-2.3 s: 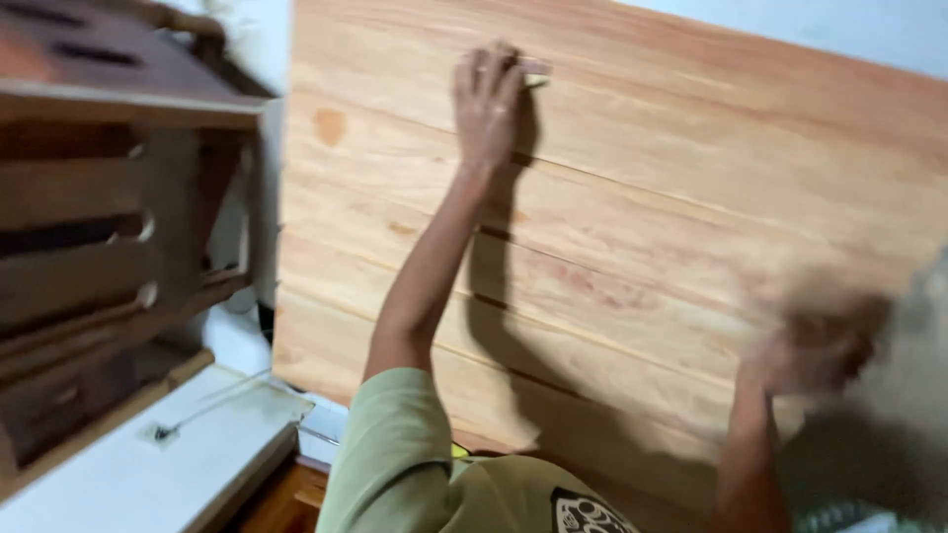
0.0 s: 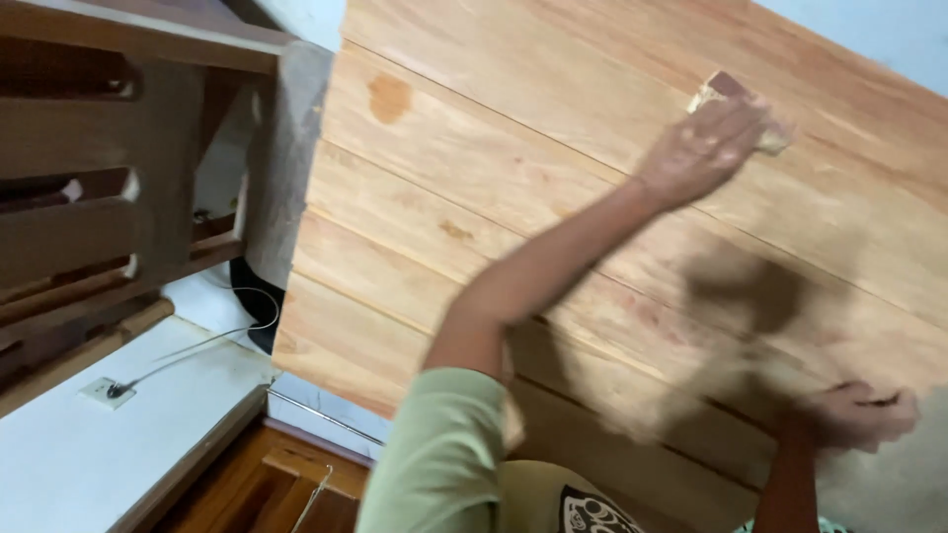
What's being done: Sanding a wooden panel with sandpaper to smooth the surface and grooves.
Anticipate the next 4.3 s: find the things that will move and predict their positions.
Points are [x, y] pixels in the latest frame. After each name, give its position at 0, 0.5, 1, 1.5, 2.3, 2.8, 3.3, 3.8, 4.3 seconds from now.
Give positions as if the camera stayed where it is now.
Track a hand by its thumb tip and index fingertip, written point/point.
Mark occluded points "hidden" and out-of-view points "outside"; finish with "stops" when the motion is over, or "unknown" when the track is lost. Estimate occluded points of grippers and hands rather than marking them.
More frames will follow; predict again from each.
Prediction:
folded piece of sandpaper: [736, 110] [724, 105] [622, 68] [690, 110] [515, 5] outside outside outside outside
left hand: [723, 106]/[734, 99] [713, 121]/[734, 111] [606, 79]/[619, 55] [675, 118]/[698, 112] [521, 52]/[536, 30] [508, 21]/outside [458, 5]/outside [411, 4]/outside [468, 15]/outside

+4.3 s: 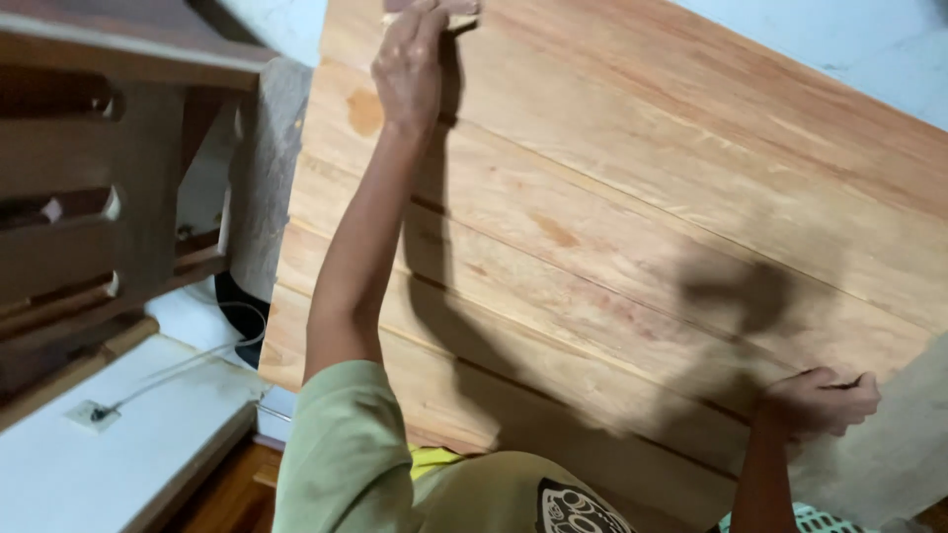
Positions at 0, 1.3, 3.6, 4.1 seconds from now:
folded piece of sandpaper: [441, 12] [735, 155] [914, 218] [662, 110]
left hand: [448, 40]/[448, 21] [698, 164]/[729, 148] [879, 241]/[894, 211] [661, 139]/[656, 123]
right hand: [849, 376]/[863, 375] [841, 377]/[877, 372] [854, 376]/[871, 377] [875, 380]/[879, 381]

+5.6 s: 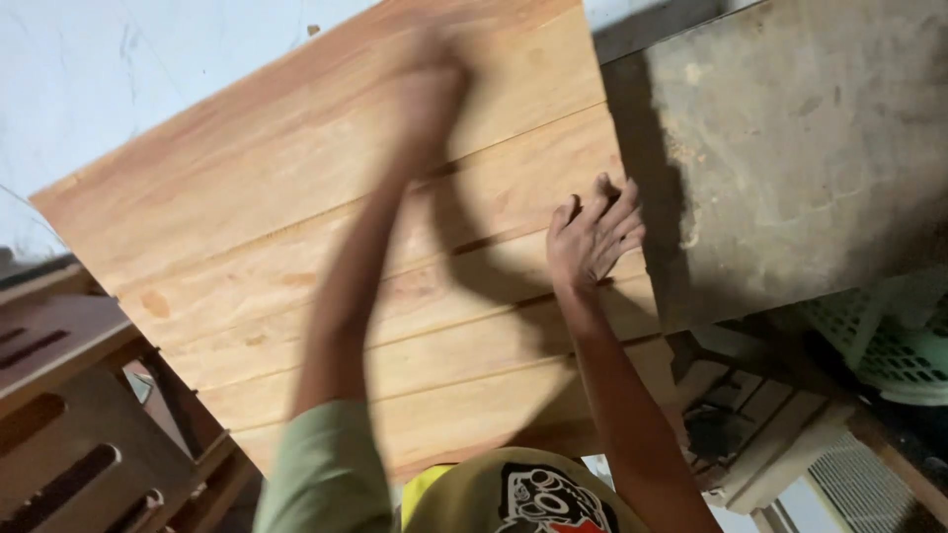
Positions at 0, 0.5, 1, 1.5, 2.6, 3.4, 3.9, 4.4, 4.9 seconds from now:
folded piece of sandpaper: [438, 38] [516, 11] [281, 221] [258, 261] [361, 206] [373, 194] [379, 201] [389, 184] [433, 182]
left hand: [445, 80]/[446, 67] [547, 16]/[557, 8] [262, 256]/[273, 224] [257, 264]/[259, 260] [376, 202]/[383, 209] [378, 199]/[387, 204] [375, 210]/[389, 214] [400, 191]/[410, 198] [435, 189]/[441, 185]
right hand: [575, 195]/[598, 186] [561, 204]/[592, 183] [565, 203]/[589, 193] [564, 206]/[589, 191] [572, 198]/[604, 177] [577, 195]/[609, 178] [578, 195]/[608, 177] [579, 190]/[612, 173] [576, 200]/[602, 185]

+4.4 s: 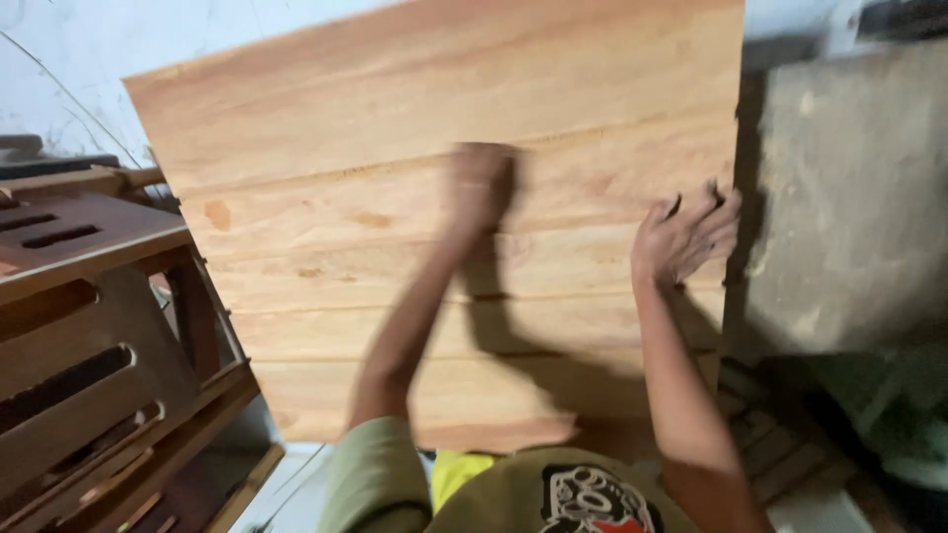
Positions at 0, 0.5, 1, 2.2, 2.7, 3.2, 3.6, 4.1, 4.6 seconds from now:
folded piece of sandpaper: [492, 150] [556, 150] [579, 144] [575, 138] [642, 135] [571, 143] [481, 159] [528, 151] [557, 148]
left hand: [501, 158]/[507, 167] [555, 158]/[562, 155] [588, 149]/[599, 147] [562, 152]/[583, 150] [634, 148]/[637, 158] [582, 146]/[590, 157] [505, 164]/[513, 170] [540, 161]/[552, 163] [566, 160]/[569, 169]

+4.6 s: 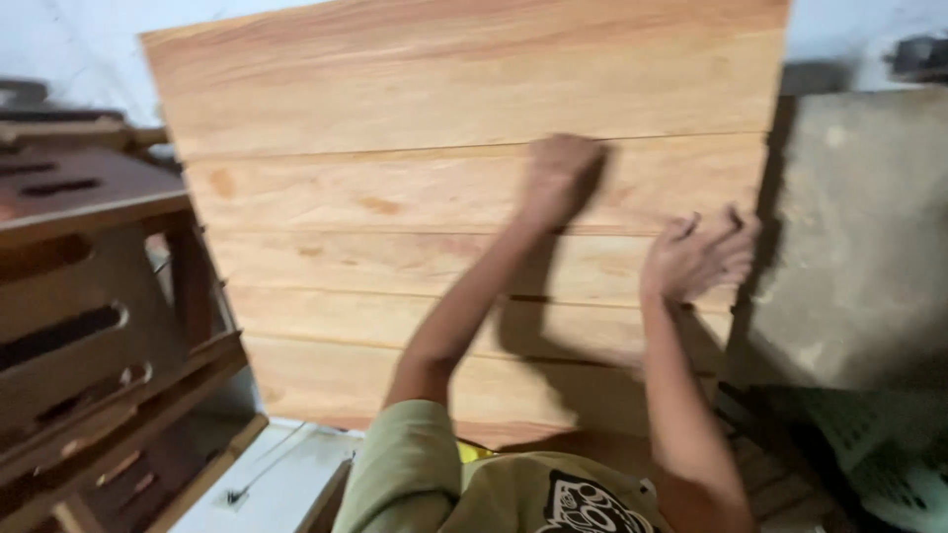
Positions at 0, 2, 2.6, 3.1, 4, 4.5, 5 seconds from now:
folded piece of sandpaper: [584, 144] [245, 160] [230, 160] [212, 171] [170, 177] [260, 240] [367, 160]
left hand: [592, 158]/[594, 167] [284, 157]/[288, 150] [264, 156]/[270, 156] [249, 162]/[252, 163] [204, 184]/[211, 179] [235, 226]/[266, 212] [242, 213]/[241, 205]
right hand: [700, 217]/[734, 210] [405, 168]/[449, 158] [415, 173]/[465, 156] [438, 170]/[466, 161] [449, 190]/[456, 163] [326, 259]/[327, 216] [374, 174]/[366, 153]

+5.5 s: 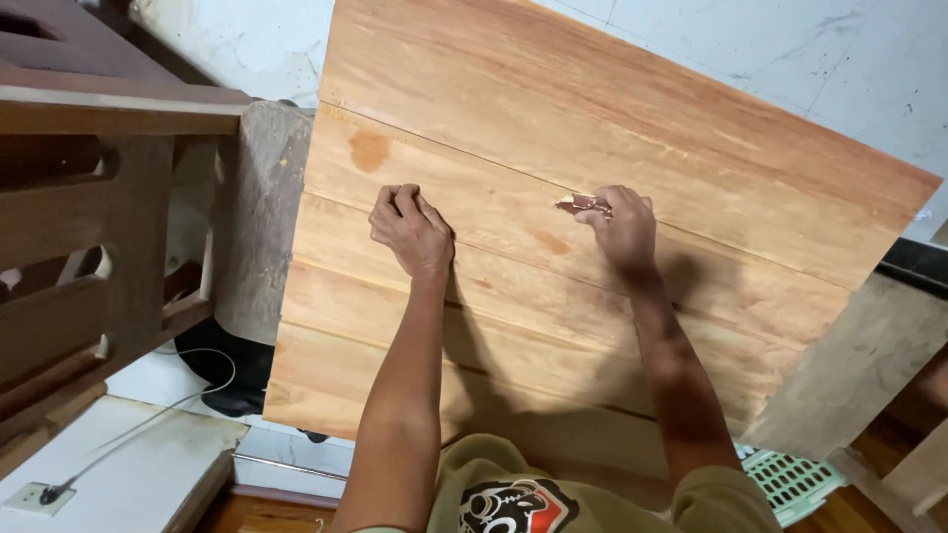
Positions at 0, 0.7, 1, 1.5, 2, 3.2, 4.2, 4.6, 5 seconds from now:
folded piece of sandpaper: [588, 206] [614, 171] [577, 188] [531, 186] [439, 160] [402, 132] [396, 128] [345, 106] [587, 197]
right hand: [574, 216]/[593, 201] [603, 183]/[595, 175] [585, 190]/[583, 193] [533, 187]/[533, 189] [435, 156]/[439, 161] [420, 121]/[422, 135] [420, 145]/[405, 132] [363, 104]/[372, 119] [598, 187]/[599, 206]

